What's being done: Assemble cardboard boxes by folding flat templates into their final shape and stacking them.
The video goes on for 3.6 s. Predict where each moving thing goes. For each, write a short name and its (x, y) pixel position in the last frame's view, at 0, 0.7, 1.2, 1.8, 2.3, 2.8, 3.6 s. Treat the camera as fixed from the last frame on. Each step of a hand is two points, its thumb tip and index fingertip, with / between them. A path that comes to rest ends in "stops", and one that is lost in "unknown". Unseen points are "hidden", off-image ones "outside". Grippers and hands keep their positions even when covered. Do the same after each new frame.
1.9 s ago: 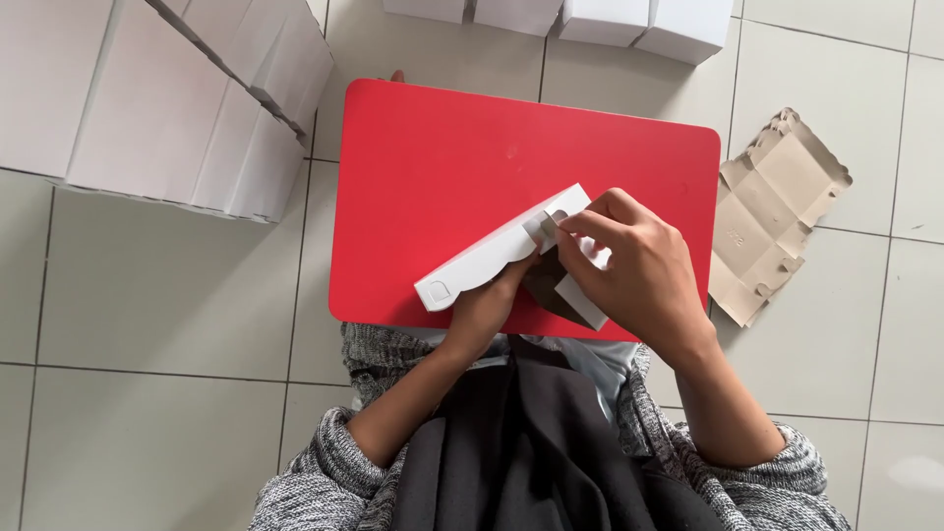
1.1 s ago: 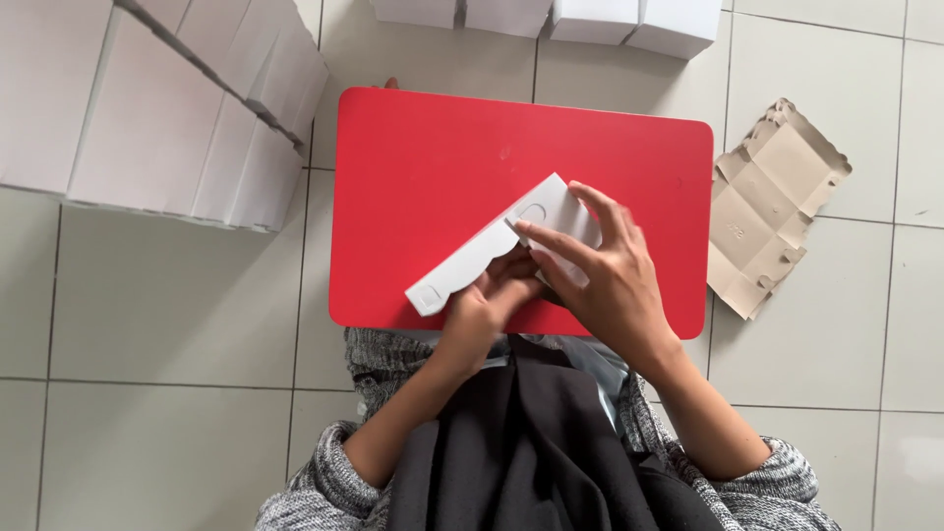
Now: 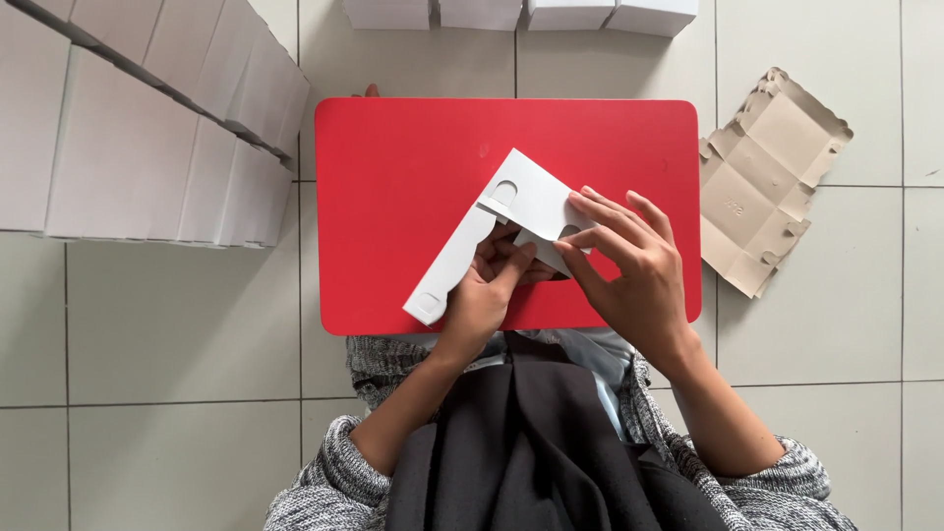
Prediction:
white cardboard box: (524, 218) (517, 215) (546, 264) (559, 294) (528, 248) (530, 238) (501, 247)
left hand: (533, 244)/(530, 224) (516, 237)/(517, 213) (366, 239)/(346, 190) (533, 282)/(513, 207) (493, 233)/(509, 194) (500, 231)/(496, 174) (511, 285)/(495, 214)
right hand: (557, 244)/(568, 252) (537, 271)/(538, 255) (635, 194)/(634, 199) (563, 234)/(583, 188) (548, 326)/(532, 278) (541, 314)/(539, 263) (544, 252)/(566, 210)

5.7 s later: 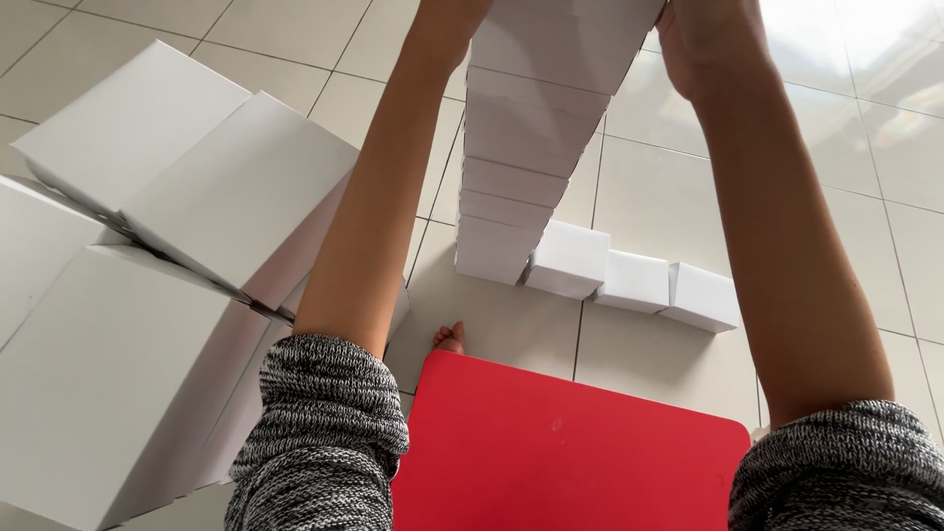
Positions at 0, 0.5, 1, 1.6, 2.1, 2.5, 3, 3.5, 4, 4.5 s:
white cardboard box: (568, 18) (577, 23) (588, 28) hidden hidden hidden hidden hidden hidden hidden
brown and white cardboard box template: outside outside outside outside (899, 514) (912, 507) outside outside outside outside

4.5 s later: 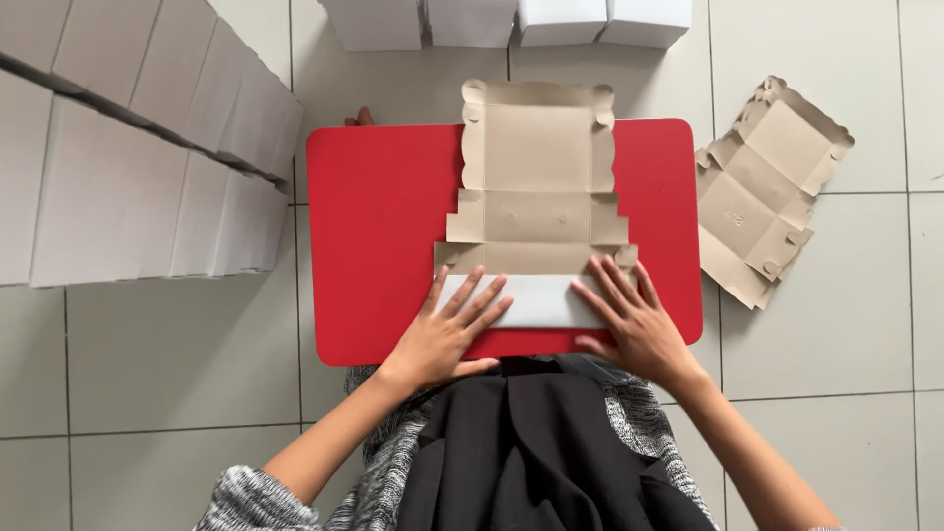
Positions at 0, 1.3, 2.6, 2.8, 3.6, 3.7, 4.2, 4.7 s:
brown and white cardboard box template: (537, 214) (547, 235) (552, 236) (554, 229) (637, 288) (629, 308) (568, 347) (553, 334)
left hand: (498, 363)/(513, 300) (499, 227)/(507, 189) (511, 211)/(507, 162) (505, 211)/(492, 164) (543, 216)/(519, 208) (578, 258)/(545, 237) (572, 267)/(561, 273) (565, 285)/(567, 267)
right hand: (572, 339)/(573, 283) (573, 219)/(584, 168) (537, 195)/(540, 161) (551, 192)/(555, 159) (628, 220)/(647, 218) (621, 238)/(647, 238) (593, 272)/(602, 285) (587, 273)/(589, 288)

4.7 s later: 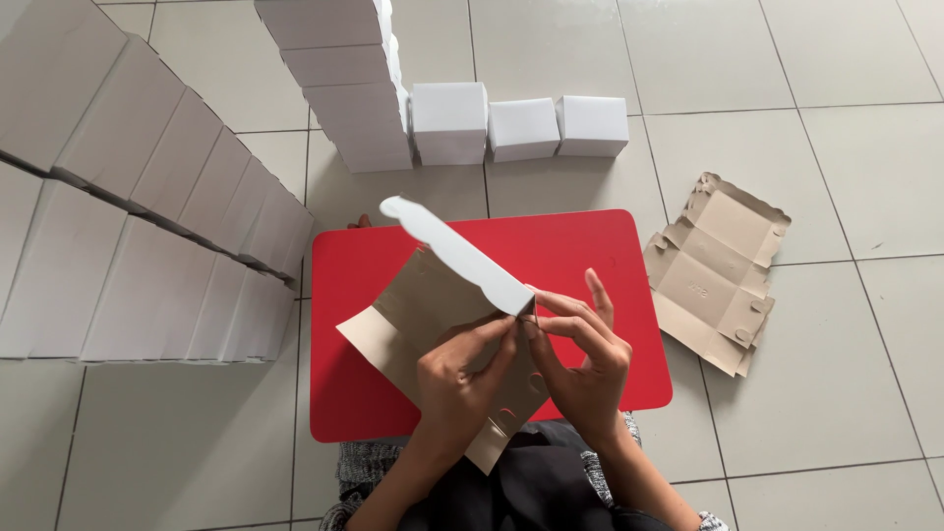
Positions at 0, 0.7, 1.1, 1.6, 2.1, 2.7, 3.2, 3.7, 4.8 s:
brown and white cardboard box template: (450, 324) (443, 315) (478, 299) (453, 342) (465, 354) (439, 329) (463, 276) (466, 283) (409, 317)
left hand: (514, 334)/(515, 319) (503, 343)/(499, 329) (452, 361)/(449, 361) (385, 423)/(382, 312) (469, 359)/(465, 331) (480, 378)/(492, 358) (451, 405)/(454, 366) (508, 379)/(510, 324) (477, 358)/(471, 376)
right hand: (529, 322)/(532, 334) (509, 341)/(508, 346) (582, 258)/(616, 197) (527, 282)/(525, 278) (509, 322)/(516, 325) (499, 331)/(494, 329) (476, 392)/(467, 333) (588, 275)/(611, 247) (484, 380)/(475, 348)

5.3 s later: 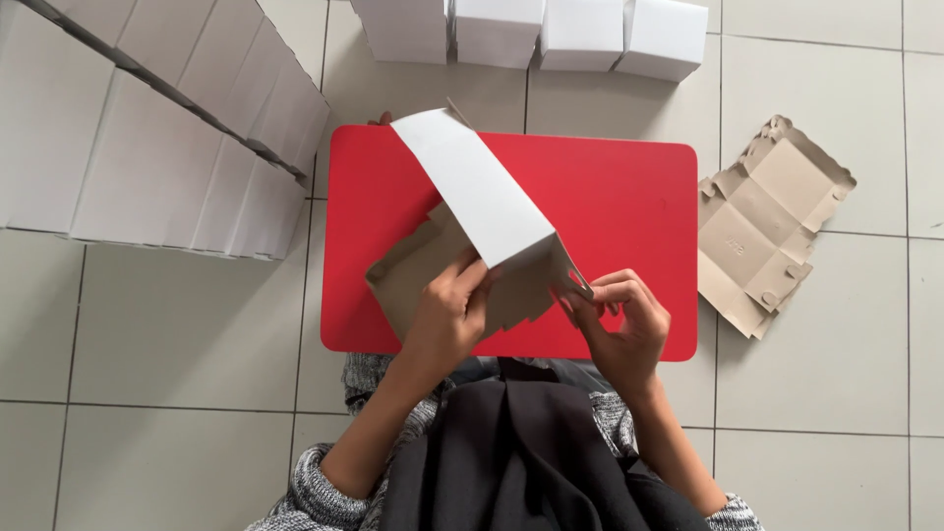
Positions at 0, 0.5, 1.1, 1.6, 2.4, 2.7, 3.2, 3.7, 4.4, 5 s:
brown and white cardboard box template: (472, 229) (475, 224) (468, 222) (477, 225) (450, 237) (449, 231) (451, 237) (456, 203) (548, 243) (536, 237)
left hand: (500, 275)/(506, 276) (524, 282)/(526, 289) (526, 299)/(531, 246) (534, 307)/(530, 278) (508, 267)/(493, 245) (506, 260)/(497, 250) (522, 276)/(512, 245) (518, 272)/(523, 256) (573, 349)/(588, 280) (512, 197)/(538, 211)
right hand: (564, 291)/(582, 301) (551, 282)/(552, 291) (530, 283)/(536, 256) (537, 268)/(598, 229) (530, 264)/(529, 264) (528, 261)/(526, 261) (520, 269)/(522, 267) (611, 275)/(589, 203) (606, 278)/(643, 201) (590, 260)/(599, 211)

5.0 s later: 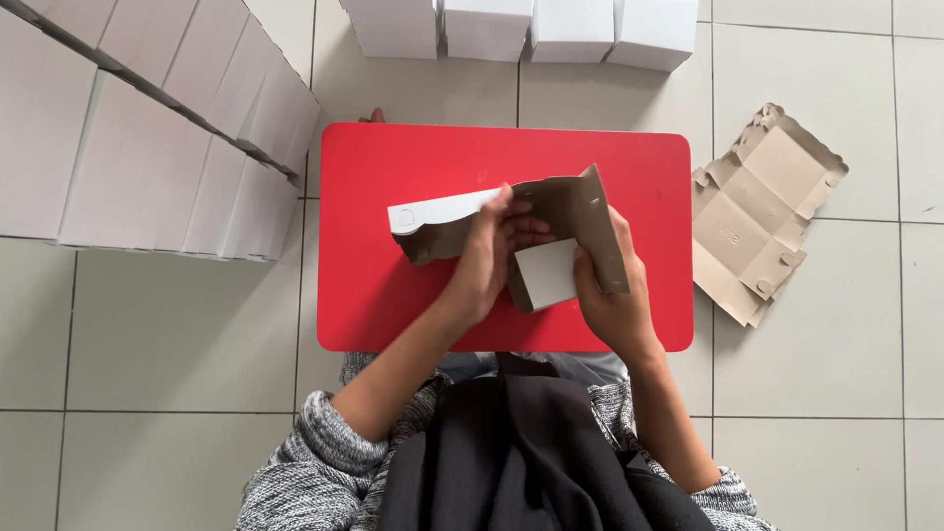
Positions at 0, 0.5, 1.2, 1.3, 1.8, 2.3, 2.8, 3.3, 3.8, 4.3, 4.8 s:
brown and white cardboard box template: (531, 233) (547, 234) (527, 235) (514, 240) (514, 246) (511, 245) (516, 241) (522, 240) (519, 248) (512, 244) (511, 246)
left hand: (506, 193)/(533, 207) (515, 198)/(524, 208) (521, 218)/(518, 241) (522, 222)/(526, 239) (532, 233)/(542, 239) (534, 234)/(548, 247) (531, 263)/(536, 256) (575, 296)/(571, 262) (555, 271)/(549, 264) (549, 272)/(530, 236) (547, 274)/(530, 239)
right hand: (586, 255)/(594, 205) (618, 214)/(590, 192) (601, 208)/(591, 185) (559, 242)/(555, 206) (540, 225)/(551, 218) (542, 225)/(548, 226) (536, 238)/(520, 223) (530, 252)/(543, 196) (546, 276)/(567, 241) (560, 269)/(565, 275) (553, 275)/(557, 280)

